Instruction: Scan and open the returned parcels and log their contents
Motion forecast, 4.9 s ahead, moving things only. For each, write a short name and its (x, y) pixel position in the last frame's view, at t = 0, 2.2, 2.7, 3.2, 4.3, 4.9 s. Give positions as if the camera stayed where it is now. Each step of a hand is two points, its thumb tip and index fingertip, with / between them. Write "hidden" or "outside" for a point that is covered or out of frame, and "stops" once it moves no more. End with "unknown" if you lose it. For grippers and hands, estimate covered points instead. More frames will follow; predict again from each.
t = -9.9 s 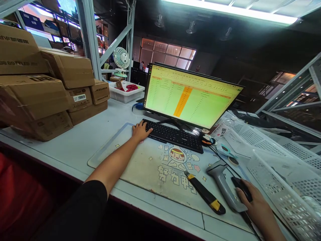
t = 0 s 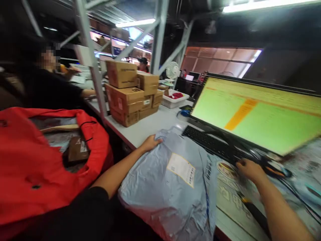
gray plastic mailer parcel: (171, 186) (178, 171) (179, 175) (178, 165) (169, 169) (169, 171)
black and yellow utility knife: (255, 212) hidden hidden (232, 166) (188, 171) (187, 173)
left hand: (163, 139)/(161, 139) (196, 193)/(191, 186) (198, 189)/(195, 183) (182, 149)/(182, 145) (171, 154)/(173, 152) (171, 155)/(173, 153)

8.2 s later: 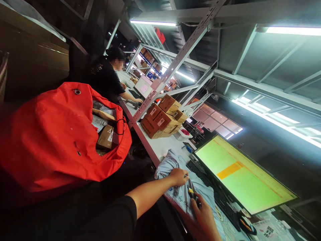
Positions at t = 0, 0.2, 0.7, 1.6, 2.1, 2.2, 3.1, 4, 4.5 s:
gray plastic mailer parcel: (184, 190) (184, 190) (183, 190) (183, 191) (187, 190) (186, 189) (186, 183) stops
black and yellow utility knife: (195, 197) (195, 198) (195, 198) (195, 198) (200, 199) (200, 198) (250, 238) (235, 238) (235, 238)
left hand: (189, 178)/(188, 177) (189, 178)/(188, 177) (189, 178)/(188, 177) (189, 178)/(188, 177) (194, 176)/(194, 176) (198, 177)/(198, 177) (186, 163)/(184, 162) (186, 161)/(183, 159) (176, 142)/(172, 139)
right hand: (192, 198)/(190, 193) (192, 198)/(190, 193) (191, 197)/(191, 193) (191, 197)/(191, 193) (196, 197)/(194, 193) (197, 196)/(194, 192) (241, 229)/(235, 225) (177, 185)/(176, 185) (188, 224)/(184, 234)

